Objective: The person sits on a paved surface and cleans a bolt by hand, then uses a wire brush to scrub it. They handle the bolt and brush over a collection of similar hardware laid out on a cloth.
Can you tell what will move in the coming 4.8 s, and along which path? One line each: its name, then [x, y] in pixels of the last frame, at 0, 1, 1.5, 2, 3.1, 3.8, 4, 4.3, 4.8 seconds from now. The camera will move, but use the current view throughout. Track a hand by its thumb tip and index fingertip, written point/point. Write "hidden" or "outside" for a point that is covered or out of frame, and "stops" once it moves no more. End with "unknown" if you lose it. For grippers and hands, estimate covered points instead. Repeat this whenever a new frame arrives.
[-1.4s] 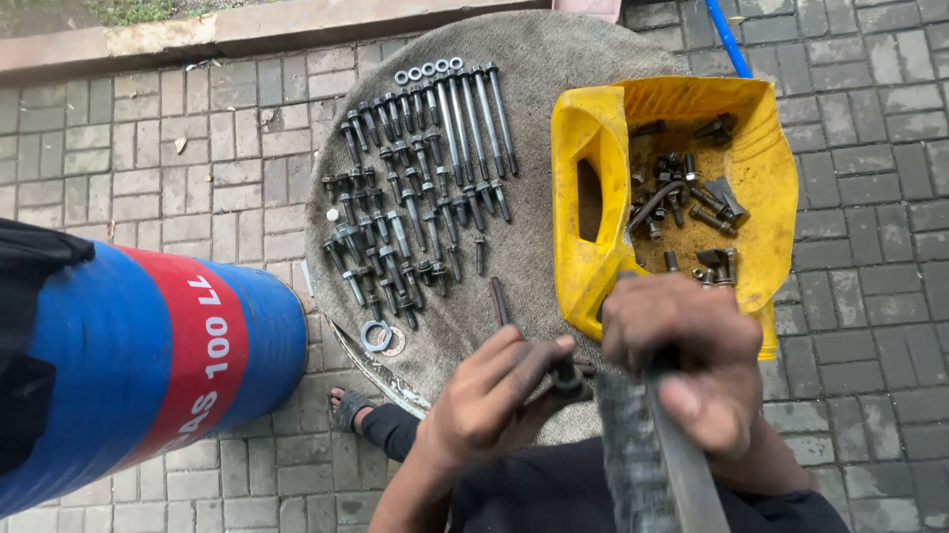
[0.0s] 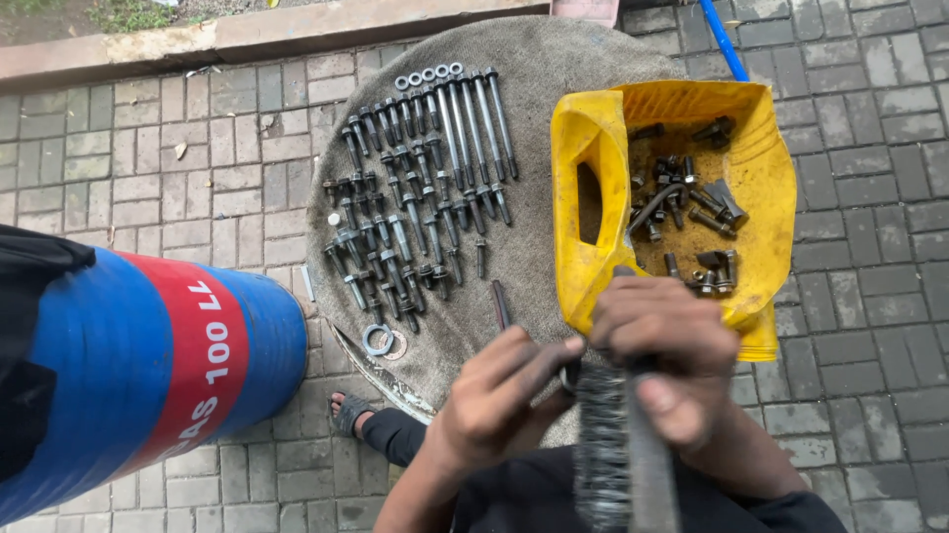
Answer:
wire brush: [624, 429] [625, 384] [601, 383] [586, 417] [643, 398] [628, 358] [647, 440] [661, 447] [611, 336]
dark metal bolt: [571, 373] [548, 419] [549, 383] hidden [574, 354] [570, 406] [577, 403] [574, 396] [564, 396]
left hand: [571, 396]/[565, 341] [560, 432]/[546, 379] [552, 405]/[550, 348] [551, 384]/[554, 328] [576, 375]/[571, 320] [571, 418]/[561, 367] [572, 434]/[566, 372] [577, 426]/[568, 367] [574, 413]/[558, 360]
right hand: [646, 364]/[621, 355] [634, 319]/[614, 324] [616, 329]/[597, 325] [592, 358]/[585, 355] [643, 336]/[631, 346] [642, 311]/[623, 323] [639, 356]/[624, 362] [644, 360]/[630, 361] [630, 289]/[614, 303]

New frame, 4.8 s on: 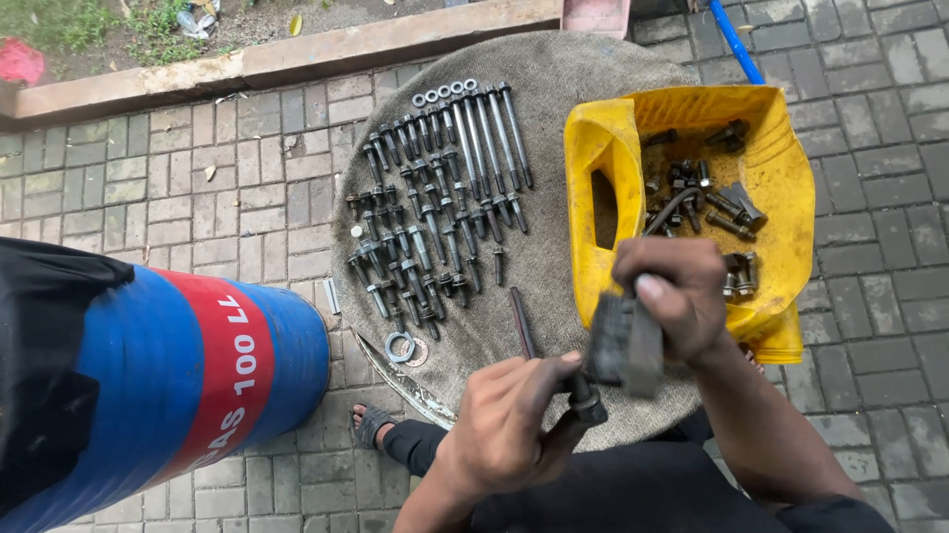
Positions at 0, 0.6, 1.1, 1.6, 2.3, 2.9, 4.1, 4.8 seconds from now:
wire brush: [627, 338] [680, 432] [638, 362] [615, 335] [629, 339] [649, 449] [622, 346] [625, 320]
dark metal bolt: [583, 397] [592, 376] [585, 417] [564, 405] [572, 405] [577, 387] [563, 364] [579, 379]
left hand: [593, 414]/[575, 361] [595, 406]/[590, 349] [582, 440]/[576, 383] [576, 427]/[558, 376] [579, 428]/[562, 367] [578, 407]/[561, 350] [566, 391]/[555, 339] [580, 406]/[566, 352]
right hand: [645, 290]/[631, 306] [676, 348]/[654, 351] [648, 304]/[632, 315] [646, 290]/[620, 305] [651, 296]/[627, 306] [665, 362]/[636, 360] [650, 298]/[625, 307] [655, 279]/[634, 292]

